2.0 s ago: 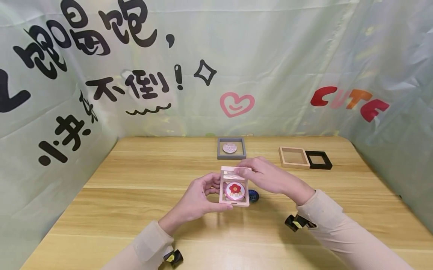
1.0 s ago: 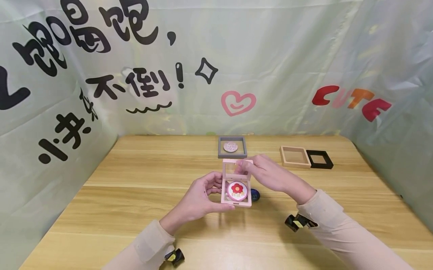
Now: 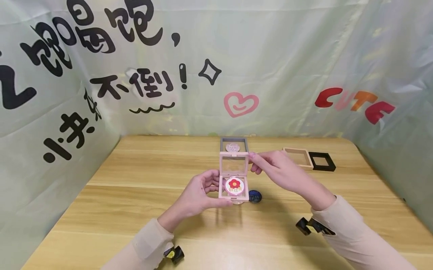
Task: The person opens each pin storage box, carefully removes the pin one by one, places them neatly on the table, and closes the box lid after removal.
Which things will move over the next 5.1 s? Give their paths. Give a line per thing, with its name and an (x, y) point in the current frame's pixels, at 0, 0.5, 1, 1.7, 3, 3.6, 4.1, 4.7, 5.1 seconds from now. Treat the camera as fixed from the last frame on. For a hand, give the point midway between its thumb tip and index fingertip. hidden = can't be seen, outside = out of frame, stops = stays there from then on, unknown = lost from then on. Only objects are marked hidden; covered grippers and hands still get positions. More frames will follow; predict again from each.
pink pin storage box: (234, 181) (234, 180) (233, 179) (232, 178) (228, 177) (224, 178) (219, 177) (217, 176) (216, 174)
red flower pin: (235, 186) (234, 185) (234, 185) (235, 185) (238, 181) (242, 179) (245, 177) (241, 177) (231, 182)
left hand: (232, 190) (232, 190) (232, 190) (232, 189) (230, 187) (224, 187) (218, 187) (216, 187) (215, 184)
right hand: (253, 163) (253, 176) (240, 186) (235, 187) (238, 184) (240, 179) (244, 178) (242, 179) (234, 186)

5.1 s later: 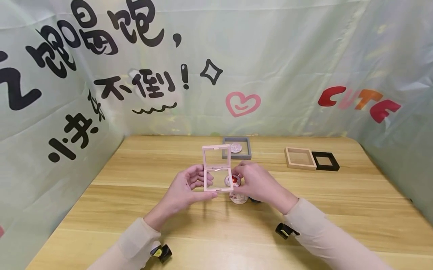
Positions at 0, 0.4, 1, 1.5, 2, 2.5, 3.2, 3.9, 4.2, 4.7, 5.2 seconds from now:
pink pin storage box: (218, 174) (218, 173) (222, 171) (223, 171) (224, 173) (225, 173) (232, 181) (237, 186) (239, 188) (238, 189) (237, 184)
red flower pin: (233, 181) (228, 186) (221, 194) stops
left hand: (217, 183) (217, 182) (221, 180) (222, 181) (222, 182) (224, 183) (231, 191) (236, 194) (237, 195) (236, 192) (236, 190)
right hand: (236, 185) (225, 193) (222, 199) (222, 199) (223, 193) (237, 176) (250, 160) (248, 165) (249, 166) (247, 178) (247, 184)

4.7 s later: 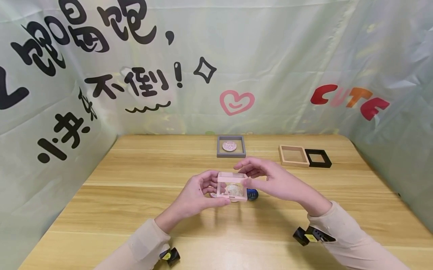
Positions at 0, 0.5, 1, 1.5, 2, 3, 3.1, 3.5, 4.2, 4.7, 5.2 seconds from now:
pink pin storage box: (232, 187) (231, 183) (231, 182) (233, 183) (234, 185) (238, 181) (239, 181) (242, 174) (250, 163) (257, 158) (262, 156)
left hand: (231, 190) (231, 188) (229, 186) (229, 184) (230, 185) (235, 182) (235, 181) (237, 175) stops
right hand: (241, 176) (241, 182) (241, 184) (242, 187) (242, 189) (239, 185) (239, 182) (244, 176) (253, 164) (259, 159) (264, 157)

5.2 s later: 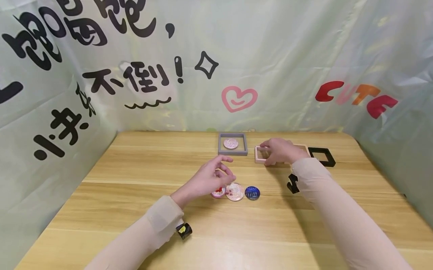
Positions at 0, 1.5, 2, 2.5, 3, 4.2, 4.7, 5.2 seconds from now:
pink pin storage box: (265, 154) (264, 154) (264, 154) (265, 155) (267, 155) (278, 153) stops
left hand: (239, 171) (243, 171) (242, 172) (241, 171) (240, 171) (231, 158) (224, 149) (224, 149)
right hand: (266, 155) (266, 154) (267, 154) (269, 155) (272, 155) (262, 149) (249, 146) (248, 152)

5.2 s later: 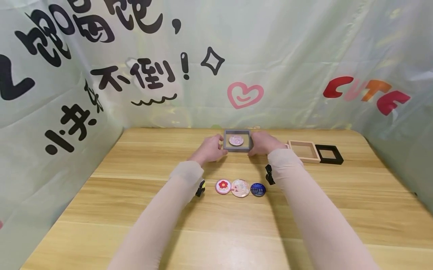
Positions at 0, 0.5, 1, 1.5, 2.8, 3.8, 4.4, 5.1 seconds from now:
gray storage box with pink pin: (237, 141) (237, 141) (237, 141) (236, 143) (236, 146) (235, 148) (233, 149) (231, 150)
left hand: (229, 146) (230, 149) (229, 150) (229, 151) (229, 153) (232, 156) stops
right hand: (253, 149) (252, 149) (252, 150) (253, 154) (257, 154) (257, 156) (253, 157) (248, 161)

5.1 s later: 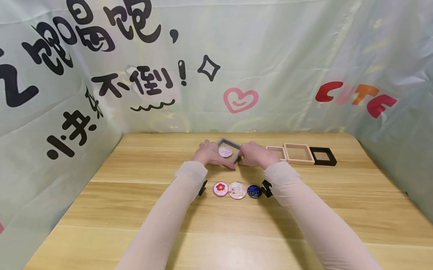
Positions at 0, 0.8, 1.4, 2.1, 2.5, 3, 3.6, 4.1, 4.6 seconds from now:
gray storage box with pink pin: (227, 152) (223, 154) (219, 153) (221, 157) (229, 162) (235, 174) (239, 186) (238, 191) (236, 188)
left hand: (229, 159) (223, 162) (217, 159) (219, 159) (225, 165) (231, 176) (234, 186) (230, 191) (224, 188)
right hand: (244, 163) (237, 166) (236, 165) (241, 166) (239, 164) (243, 172) (246, 185) (244, 190) (242, 189)

